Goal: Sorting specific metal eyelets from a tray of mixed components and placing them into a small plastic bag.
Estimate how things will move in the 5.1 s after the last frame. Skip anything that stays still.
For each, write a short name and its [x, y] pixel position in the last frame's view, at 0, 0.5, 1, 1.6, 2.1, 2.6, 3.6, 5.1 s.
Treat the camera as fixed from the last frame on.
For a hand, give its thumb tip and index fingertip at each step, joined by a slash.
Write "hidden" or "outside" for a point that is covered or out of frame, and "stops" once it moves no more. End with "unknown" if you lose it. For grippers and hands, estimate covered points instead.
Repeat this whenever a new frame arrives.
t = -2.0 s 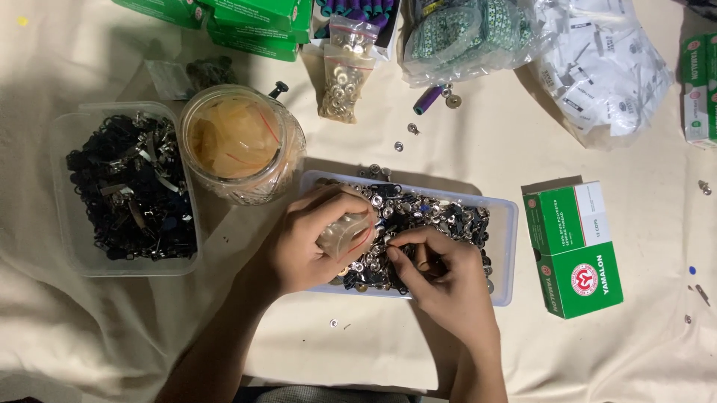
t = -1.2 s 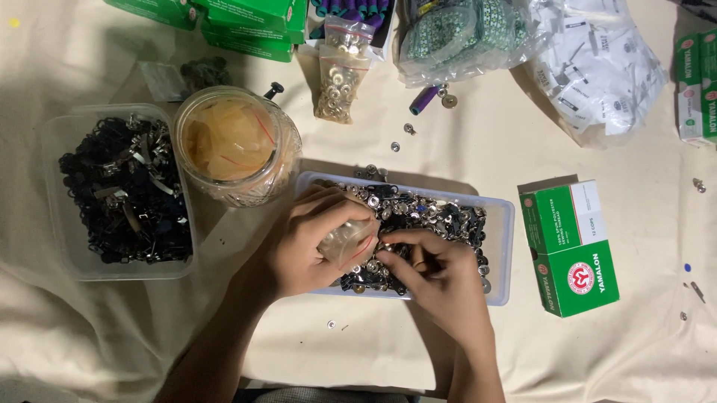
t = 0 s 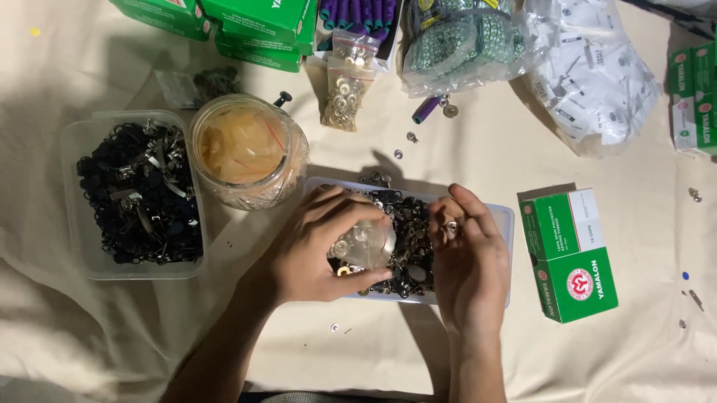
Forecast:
small clear zip bag of eyelets: [363, 243] [360, 244] [321, 216] [341, 220] [345, 210] [386, 187] [371, 217] [336, 199]
left hand: [390, 272]/[382, 226] [375, 259]/[377, 226] [329, 243]/[335, 187] [356, 237]/[365, 187] [358, 225]/[358, 172] [412, 206]/[422, 163] [394, 230]/[402, 198] [320, 198]/[365, 178]
right hand: [467, 222]/[455, 191] [431, 291]/[429, 211] [383, 250]/[390, 233] [402, 240]/[388, 236] [381, 248]/[381, 231] [372, 255]/[373, 231] [402, 229]/[402, 222] [384, 236]/[383, 211]

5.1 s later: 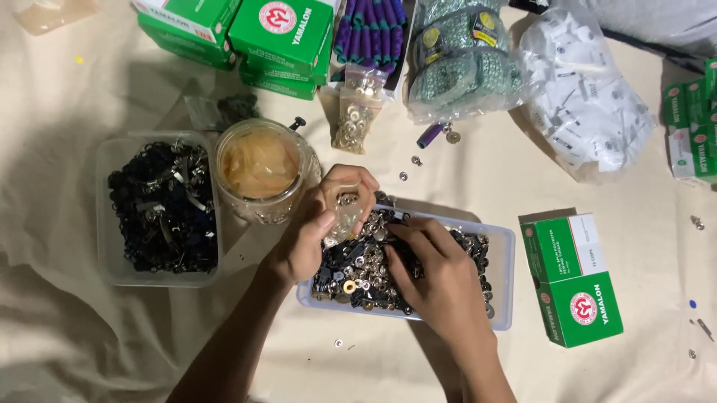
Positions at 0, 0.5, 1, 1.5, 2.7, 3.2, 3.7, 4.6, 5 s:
small clear zip bag of eyelets: [346, 213] [352, 210] [351, 205] [361, 212] [382, 221] [379, 206] [361, 198] [373, 208] [377, 237]
left hand: [332, 210]/[373, 195] [371, 216]/[351, 197] [373, 218]/[349, 190] [355, 193]/[388, 183] [392, 226]/[407, 205] [371, 209]/[399, 193] [352, 199]/[376, 165] [381, 226]/[395, 179] [391, 260]/[413, 209]
right hand: [390, 251]/[389, 227] [412, 245]/[412, 225] [386, 271]/[383, 260] [385, 266]/[382, 256] [432, 240]/[424, 234] [390, 260]/[392, 258] [404, 253]/[402, 246] [387, 280]/[380, 272] [402, 256]/[399, 257]

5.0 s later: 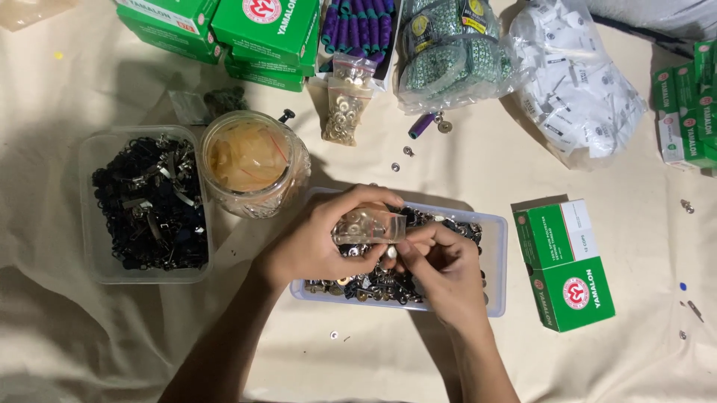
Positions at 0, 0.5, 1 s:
right hand: [394, 246]/[391, 247] [405, 243]/[410, 244] [400, 241]/[411, 241]

